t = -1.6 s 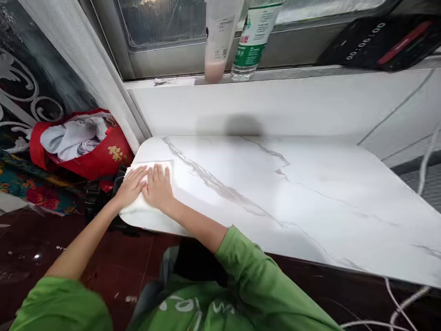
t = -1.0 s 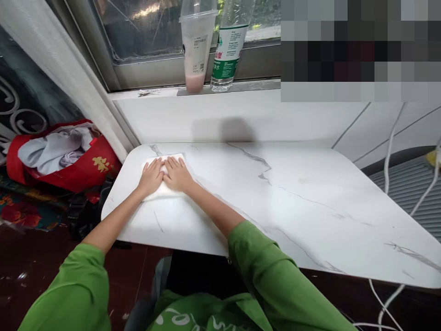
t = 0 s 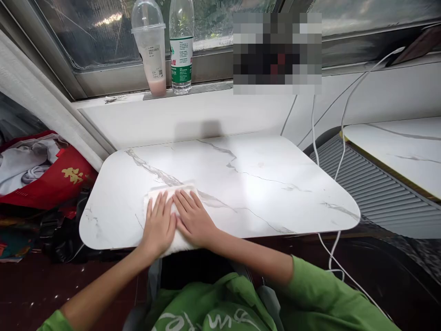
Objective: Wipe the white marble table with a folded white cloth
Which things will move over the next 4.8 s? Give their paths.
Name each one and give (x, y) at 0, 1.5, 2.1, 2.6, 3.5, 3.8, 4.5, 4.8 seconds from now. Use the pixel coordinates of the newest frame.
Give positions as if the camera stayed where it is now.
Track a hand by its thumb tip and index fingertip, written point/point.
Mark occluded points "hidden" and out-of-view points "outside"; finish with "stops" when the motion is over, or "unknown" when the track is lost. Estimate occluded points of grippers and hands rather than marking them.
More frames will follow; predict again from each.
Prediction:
folded white cloth: (172, 219) (215, 207) (225, 168) (227, 151) (308, 202) (285, 161) (266, 148) (270, 171)
left hand: (172, 212)/(174, 197) (218, 201)/(219, 182) (229, 162)/(228, 151) (228, 147)/(226, 139) (323, 198)/(310, 176) (293, 158)/(284, 145) (275, 143)/(269, 133) (280, 168)/(275, 155)
right hand: (174, 216)/(171, 197) (220, 201)/(213, 183) (232, 161)/(225, 150) (232, 146)/(226, 138) (318, 193)/(302, 172) (293, 156)/(279, 143) (275, 141)/(267, 132) (279, 166)/(272, 152)

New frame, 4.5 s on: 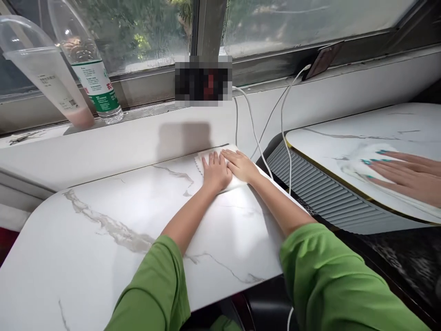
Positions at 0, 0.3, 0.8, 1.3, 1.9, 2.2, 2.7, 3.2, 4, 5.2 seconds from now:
folded white cloth: (221, 169) (227, 198) (211, 240) (182, 179) (183, 190) (180, 251) (154, 248) (139, 187) (130, 283) (104, 194)
left hand: (227, 165)/(221, 154) (234, 196)/(229, 180) (215, 238)/(212, 212) (181, 175)/(180, 163) (182, 188)/(181, 175) (182, 248)/(180, 222) (153, 241)/(154, 219) (134, 179)/(137, 170) (129, 272)/(134, 244) (97, 187)/(106, 180)
right hand: (228, 162)/(220, 152) (234, 192)/(225, 175) (217, 230)/(207, 207) (185, 172)/(180, 163) (186, 185)/(183, 173) (185, 242)/(180, 218) (156, 240)/(152, 217) (138, 181)/(137, 170) (133, 275)/(134, 245) (100, 193)/(104, 180)

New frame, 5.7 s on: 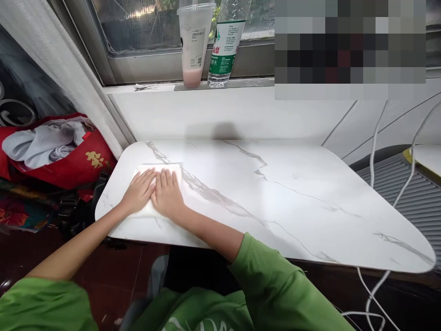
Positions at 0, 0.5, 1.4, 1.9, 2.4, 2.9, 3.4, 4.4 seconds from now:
folded white cloth: (155, 190) (126, 208) (146, 149) (131, 192) (162, 208) (186, 149) (188, 158) (239, 159)
left hand: (153, 184)/(158, 174) (124, 198)/(130, 186) (145, 142)/(149, 139) (128, 186)/(134, 175) (158, 201)/(162, 187) (183, 143)/(188, 137) (187, 152)/(190, 145) (242, 153)/(240, 143)
right hand: (152, 190)/(157, 173) (120, 207)/(128, 186) (144, 146)/(149, 138) (128, 192)/(134, 174) (160, 207)/(161, 188) (188, 145)/(186, 137) (192, 155)/(189, 145) (245, 153)/(237, 144)

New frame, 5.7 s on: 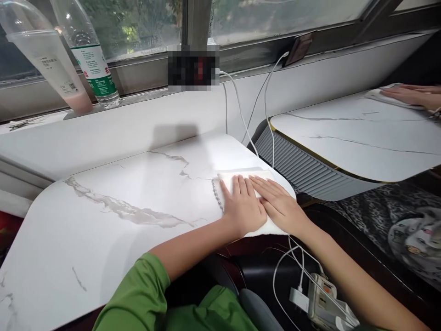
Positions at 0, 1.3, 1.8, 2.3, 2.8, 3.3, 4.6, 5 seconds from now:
folded white cloth: (251, 202) (215, 154) (209, 215) (189, 185) (176, 157) (182, 184) (140, 174) (134, 243)
left hand: (257, 198)/(247, 179) (217, 148)/(213, 140) (218, 212)/(212, 192) (191, 180)/(189, 168) (175, 150)/(176, 145) (181, 179)/(179, 166) (136, 169)/(137, 160) (131, 239)/(135, 217)
right hand: (260, 198)/(247, 180) (221, 149)/(213, 141) (221, 212)/(207, 192) (195, 179)/(189, 168) (179, 150)/(174, 144) (184, 179)/(180, 166) (141, 171)/(139, 160) (133, 247)/(132, 218)

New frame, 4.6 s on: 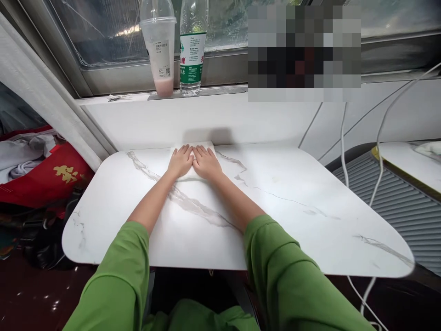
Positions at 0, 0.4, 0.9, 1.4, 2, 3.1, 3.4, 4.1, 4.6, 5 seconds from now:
folded white cloth: (192, 162) (181, 222) (157, 190) (153, 160) (116, 219) (130, 159) (135, 166) (150, 242) (166, 170) (172, 157)
left hand: (191, 156)/(193, 148) (180, 218)/(186, 199) (152, 187)/(158, 175) (149, 155)/(155, 148) (115, 211)/(124, 194) (130, 155)/(137, 148) (131, 163)/(137, 154) (151, 239)/(155, 215) (166, 165)/(166, 155) (171, 153)/(173, 145)
right hand: (195, 159)/(194, 149) (181, 225)/(182, 199) (155, 194)/(158, 176) (150, 159)/(155, 148) (113, 221)/(121, 198) (130, 157)/(134, 149) (132, 166)/(134, 156) (151, 250)/(149, 220) (167, 167)/(165, 157) (174, 155)/(172, 146)

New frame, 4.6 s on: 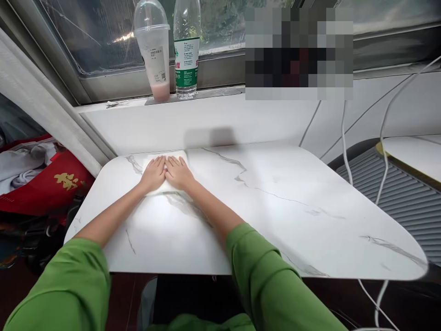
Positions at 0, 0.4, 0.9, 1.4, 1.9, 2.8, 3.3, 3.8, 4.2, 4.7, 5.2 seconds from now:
folded white cloth: (165, 173) (171, 160) (205, 209) (219, 207) (214, 159) (330, 232) (304, 188) (284, 155) (283, 157) (268, 200) (254, 221)
left hand: (165, 168)/(165, 158) (170, 156)/(172, 148) (210, 204)/(209, 186) (226, 201)/(224, 184) (212, 150)/(214, 142) (344, 233)/(321, 201) (319, 188)/(300, 169) (290, 148)/(281, 139) (289, 150)/(280, 141) (281, 194)/(273, 177) (261, 215)/(254, 194)
right hand: (167, 171)/(165, 160) (173, 158)/(171, 149) (213, 211)/(203, 192) (229, 208)/(218, 187) (217, 153)/(210, 145) (340, 235)/(320, 206) (324, 192)/(300, 172) (295, 149)/(281, 140) (292, 151)/(281, 141) (283, 198)/(273, 180) (266, 215)/(252, 194)

